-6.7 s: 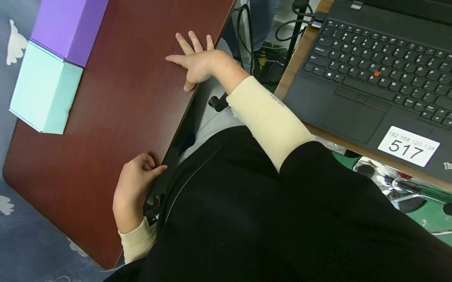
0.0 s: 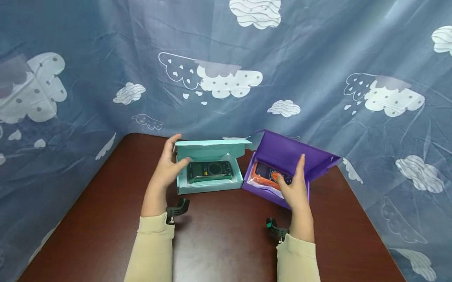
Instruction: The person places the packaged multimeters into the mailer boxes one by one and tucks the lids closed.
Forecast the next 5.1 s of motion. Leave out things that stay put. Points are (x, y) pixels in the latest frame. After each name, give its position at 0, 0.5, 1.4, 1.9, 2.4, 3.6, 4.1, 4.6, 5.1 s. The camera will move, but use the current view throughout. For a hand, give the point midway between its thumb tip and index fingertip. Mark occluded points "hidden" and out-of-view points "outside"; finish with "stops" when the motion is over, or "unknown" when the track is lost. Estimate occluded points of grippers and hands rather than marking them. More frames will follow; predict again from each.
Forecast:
light teal mailer box: (210, 163) (207, 161) (206, 151) (204, 149) (206, 155) (175, 158) stops
green multimeter in plastic bag: (210, 171) (210, 171) (210, 171) (210, 171) (210, 171) (213, 177) (214, 164) (252, 178) (296, 168)
orange multimeter in plastic bag: (273, 177) (273, 177) (273, 177) (273, 177) (273, 185) (349, 193) (347, 210) (379, 240) (379, 240)
left hand: (189, 144) (179, 141) (197, 154) (196, 161) (200, 170) (216, 178) (218, 171) (255, 183) (267, 183)
right hand: (302, 165) (262, 196) (279, 193) (283, 176) (282, 181) (351, 199) (351, 215) unknown

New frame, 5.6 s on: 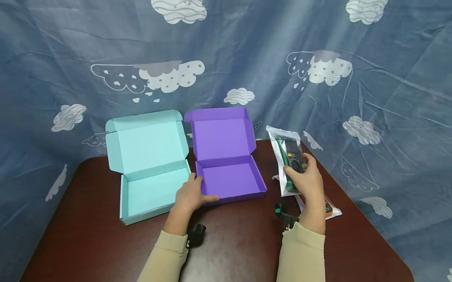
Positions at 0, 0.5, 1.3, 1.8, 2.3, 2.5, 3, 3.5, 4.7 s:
purple mailer box: (225, 158) (213, 163) stops
green multimeter in plastic bag: (291, 161) (268, 172) (266, 179) (266, 179) (269, 183) (269, 183) (269, 183) (266, 180) (252, 176)
left hand: (219, 190) (200, 197) (193, 188) (193, 186) (202, 165) (215, 167) (215, 171) (191, 177) (193, 182)
right hand: (305, 160) (280, 169) (278, 178) (278, 178) (250, 161) (224, 172) (226, 173) (280, 174) (267, 176)

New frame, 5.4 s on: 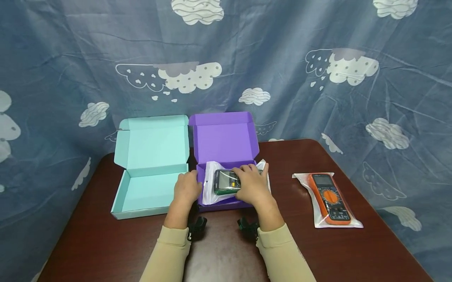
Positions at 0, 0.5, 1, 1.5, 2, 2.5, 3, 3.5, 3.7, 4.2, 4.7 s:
purple mailer box: (227, 160) (227, 160) (227, 160) (227, 160) (227, 160) (226, 162) (226, 161) (227, 165) (228, 168) (229, 172) (229, 176)
left hand: (206, 179) (206, 180) (205, 179) (206, 180) (208, 170) (208, 162) (209, 162) (206, 163) (207, 162) (202, 161) (194, 156)
right hand: (245, 183) (238, 186) (236, 187) (237, 184) (266, 161) (265, 160) (264, 160) (265, 162) (266, 161) (273, 162) (280, 156)

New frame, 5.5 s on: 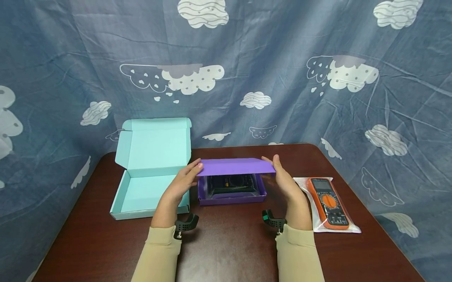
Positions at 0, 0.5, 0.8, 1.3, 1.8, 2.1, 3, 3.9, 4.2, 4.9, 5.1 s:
left hand: (209, 162) (210, 170) (210, 175) (211, 184) (212, 184) (216, 182) (218, 190) (215, 189) (217, 189) (219, 186) (219, 185)
right hand: (277, 157) (272, 167) (270, 171) (269, 183) (272, 189) (274, 184) (279, 191) (276, 187) (273, 186) stops

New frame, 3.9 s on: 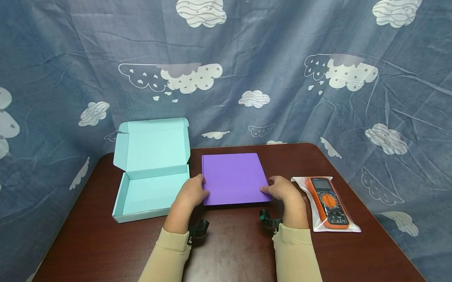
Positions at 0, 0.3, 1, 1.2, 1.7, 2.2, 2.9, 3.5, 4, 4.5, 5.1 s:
light teal mailer box: (153, 169) (153, 169) (153, 169) (153, 169) (153, 169) (153, 169) (153, 169) (153, 168) (160, 170) (178, 170) (187, 173)
purple mailer box: (234, 179) (233, 178) (233, 174) (233, 175) (245, 170) (254, 166) stops
orange multimeter in plastic bag: (329, 203) (329, 203) (329, 203) (329, 203) (329, 203) (329, 203) (329, 203) (328, 201) (328, 202) (328, 202) (329, 189)
left hand: (215, 189) (216, 189) (218, 186) (218, 185) (230, 184) (242, 187) (178, 167) (125, 182) (131, 188) (150, 187) (161, 188)
right hand: (275, 186) (272, 186) (271, 184) (271, 184) (281, 178) (293, 175) (318, 174) (331, 187) (334, 195) (338, 194) (336, 180)

